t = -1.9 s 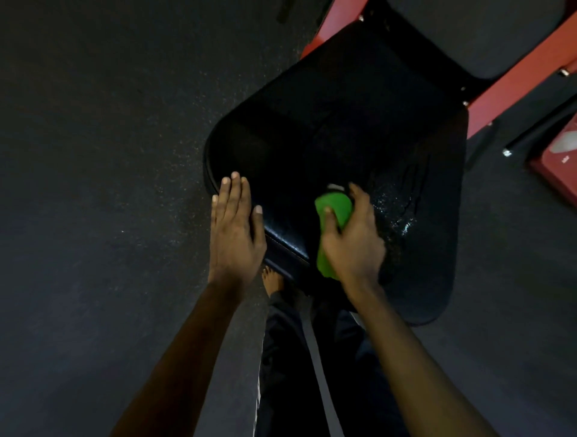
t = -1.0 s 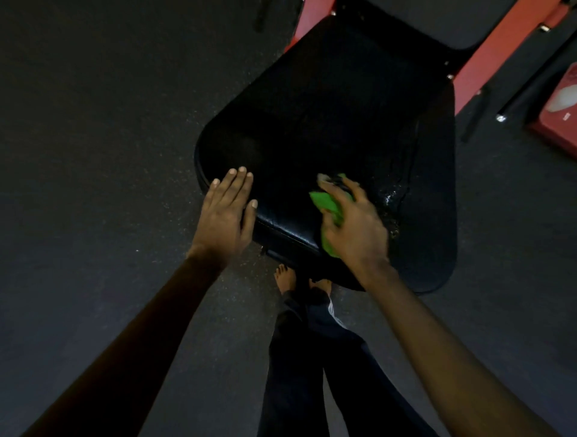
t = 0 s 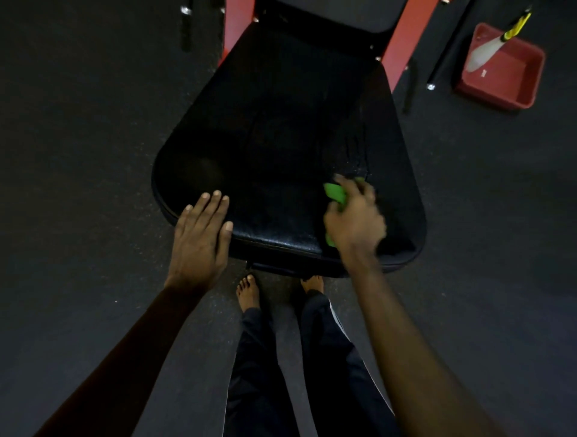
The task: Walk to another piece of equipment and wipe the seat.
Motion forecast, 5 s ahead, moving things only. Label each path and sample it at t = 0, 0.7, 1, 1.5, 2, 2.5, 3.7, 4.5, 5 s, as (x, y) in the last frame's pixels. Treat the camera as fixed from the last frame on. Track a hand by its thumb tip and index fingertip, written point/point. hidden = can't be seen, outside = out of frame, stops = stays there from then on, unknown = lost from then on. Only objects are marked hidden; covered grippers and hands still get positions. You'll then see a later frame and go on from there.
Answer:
green and black cleaning cloth: (343, 207) (372, 232) (384, 239) (401, 219) (296, 212) (308, 211) (341, 230) (324, 226) (179, 188)
left hand: (224, 222)/(219, 197) (251, 223)/(245, 196) (286, 230)/(281, 205) (284, 228)/(280, 205) (242, 220)/(239, 194) (241, 219)/(240, 194) (192, 220)/(183, 190) (193, 221)/(183, 190) (166, 219)/(152, 186)
right hand: (336, 203)/(342, 175) (358, 223)/(361, 194) (378, 238)/(377, 206) (398, 209)/(400, 188) (292, 213)/(286, 178) (295, 207)/(300, 176) (326, 217)/(332, 188) (303, 212)/(311, 185) (169, 188)/(160, 153)

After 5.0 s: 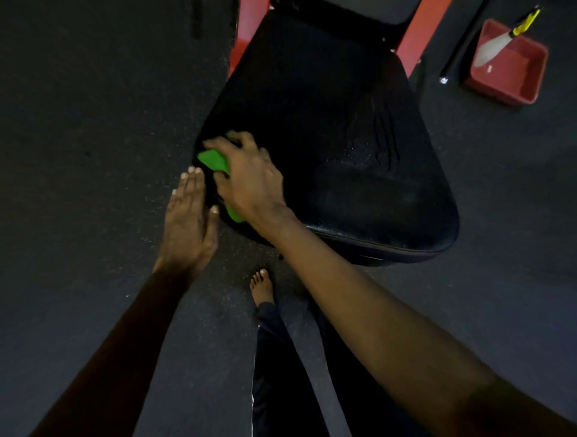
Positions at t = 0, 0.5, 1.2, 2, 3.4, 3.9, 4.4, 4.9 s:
green and black cleaning cloth: (226, 175) (242, 177) (237, 176) (257, 151) (257, 168) (289, 233) (264, 230) (247, 225)
left hand: (212, 207)/(195, 173) (211, 206)/(196, 173) (214, 206)/(198, 175) (231, 192)/(213, 162) (220, 191)/(210, 163) (213, 191)/(214, 164) (200, 186)/(215, 166) (208, 195)/(205, 166)
right hand: (217, 174)/(209, 138) (224, 171)/(221, 139) (225, 168)/(223, 138) (230, 132)/(243, 115) (237, 148)/(241, 127) (270, 239)/(265, 213) (264, 252)/(246, 233) (243, 240)/(225, 223)

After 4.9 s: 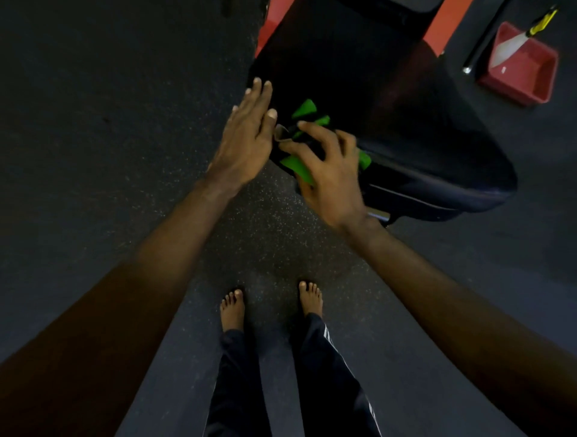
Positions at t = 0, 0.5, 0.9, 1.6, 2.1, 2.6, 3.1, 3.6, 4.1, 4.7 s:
green and black cleaning cloth: (311, 147) (399, 186) (383, 173) (431, 193) (438, 195) (453, 204) (468, 216) (514, 203) (514, 202) (517, 191)
left hand: (270, 110)/(266, 83) (325, 161)/(332, 126) (328, 162)/(334, 130) (367, 168)/(373, 139) (395, 176)/(405, 149) (428, 183)/(432, 160) (444, 188)/(451, 169) (480, 191)/(477, 173) stops
right hand: (300, 169)/(290, 139) (391, 208)/(386, 184) (374, 196)/(372, 171) (418, 211)/(424, 189) (421, 213)/(427, 191) (446, 218)/(460, 192) (468, 219)/(482, 195) (524, 208)/(541, 187) (517, 192)/(533, 181) (522, 173)/(533, 164)

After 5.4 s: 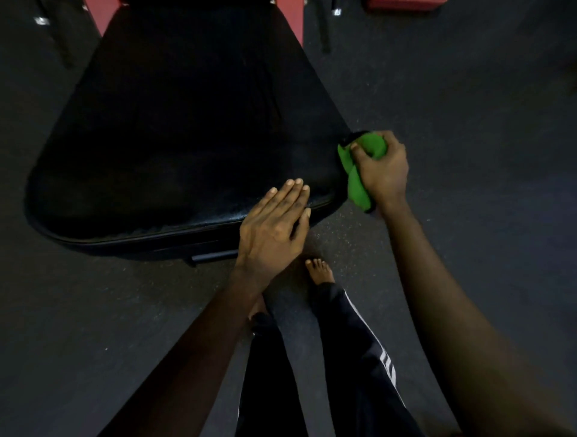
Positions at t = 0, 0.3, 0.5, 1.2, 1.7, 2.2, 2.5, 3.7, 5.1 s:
green and black cleaning cloth: (362, 167) (368, 170) (366, 171) (358, 157) (359, 182) (297, 195) (285, 202) (109, 250) (105, 236)
left hand: (301, 207)/(299, 186) (300, 202)/(295, 181) (299, 200)/(295, 180) (299, 199)/(295, 179) (300, 200)/(294, 178) (194, 205)/(178, 181) (194, 205)/(182, 182) (51, 245)/(27, 219) (61, 252)/(37, 220)
right hand: (354, 144)/(364, 138) (363, 149)/(369, 147) (361, 150)/(367, 145) (351, 135)/(357, 126) (347, 165)/(346, 141) (275, 183)/(269, 154) (269, 191)/(255, 160) (90, 249)/(75, 208) (80, 224)/(63, 199)

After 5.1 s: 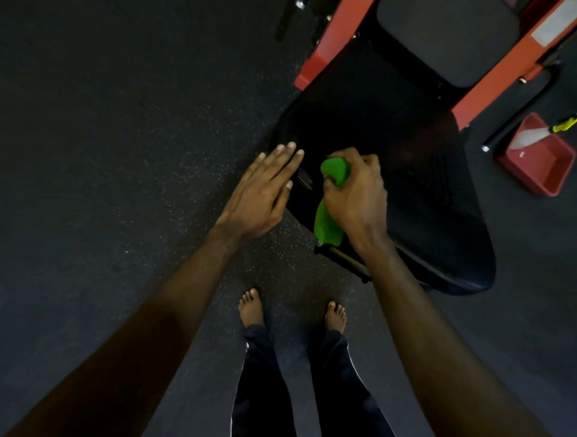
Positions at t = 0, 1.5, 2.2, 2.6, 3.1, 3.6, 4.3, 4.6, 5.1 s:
green and black cleaning cloth: (333, 197) (310, 177) (313, 194) (300, 155) (303, 104) (310, 104) (335, 108) (364, 157) (330, 108)
left hand: (287, 182)/(296, 151) (254, 162)/(253, 144) (265, 144)/(263, 121) (270, 143)/(267, 118) (272, 140)/(271, 117) (274, 131)/(276, 110) (299, 106)/(294, 100) stops
right hand: (327, 177)/(332, 154) (288, 174)/(284, 149) (301, 202)/(282, 177) (281, 150)/(276, 128) (286, 95)/(290, 85) (291, 90)/(298, 82) (325, 95)/(331, 89) (355, 138)/(360, 131) (329, 92)/(335, 85)

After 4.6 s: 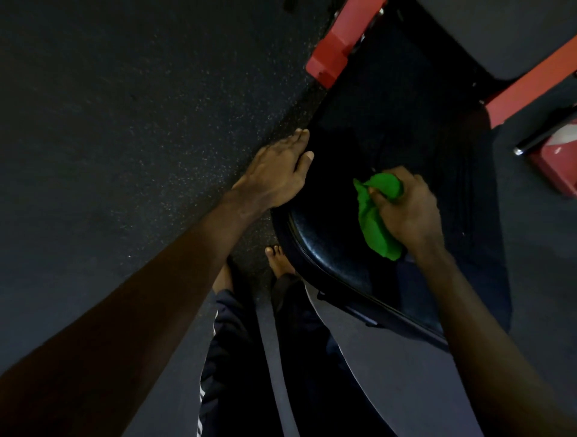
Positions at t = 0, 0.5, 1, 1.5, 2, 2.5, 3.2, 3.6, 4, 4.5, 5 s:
green and black cleaning cloth: (380, 213) (344, 147) (358, 152) (382, 181) (345, 139) (331, 118) (362, 133) (403, 207) (386, 137) (379, 164) (453, 221)
left hand: (307, 154)/(302, 132) (305, 152)/(303, 134) (309, 154)/(303, 131) (310, 160)/(315, 125) (309, 159)/(297, 125) (310, 159)/(297, 128) (319, 157)/(314, 131) (349, 165)/(350, 137) (351, 161)/(344, 135) (353, 164)/(348, 140) (353, 163)/(345, 140)
right hand: (371, 190)/(378, 179) (344, 129)/(352, 117) (359, 131)/(370, 123) (377, 156)/(389, 148) (326, 120)/(333, 103) (319, 104)/(328, 90) (359, 113)/(370, 107) (396, 183)/(408, 172) (388, 118)/(399, 114) (382, 143)/(390, 136) (458, 210)/(470, 208)

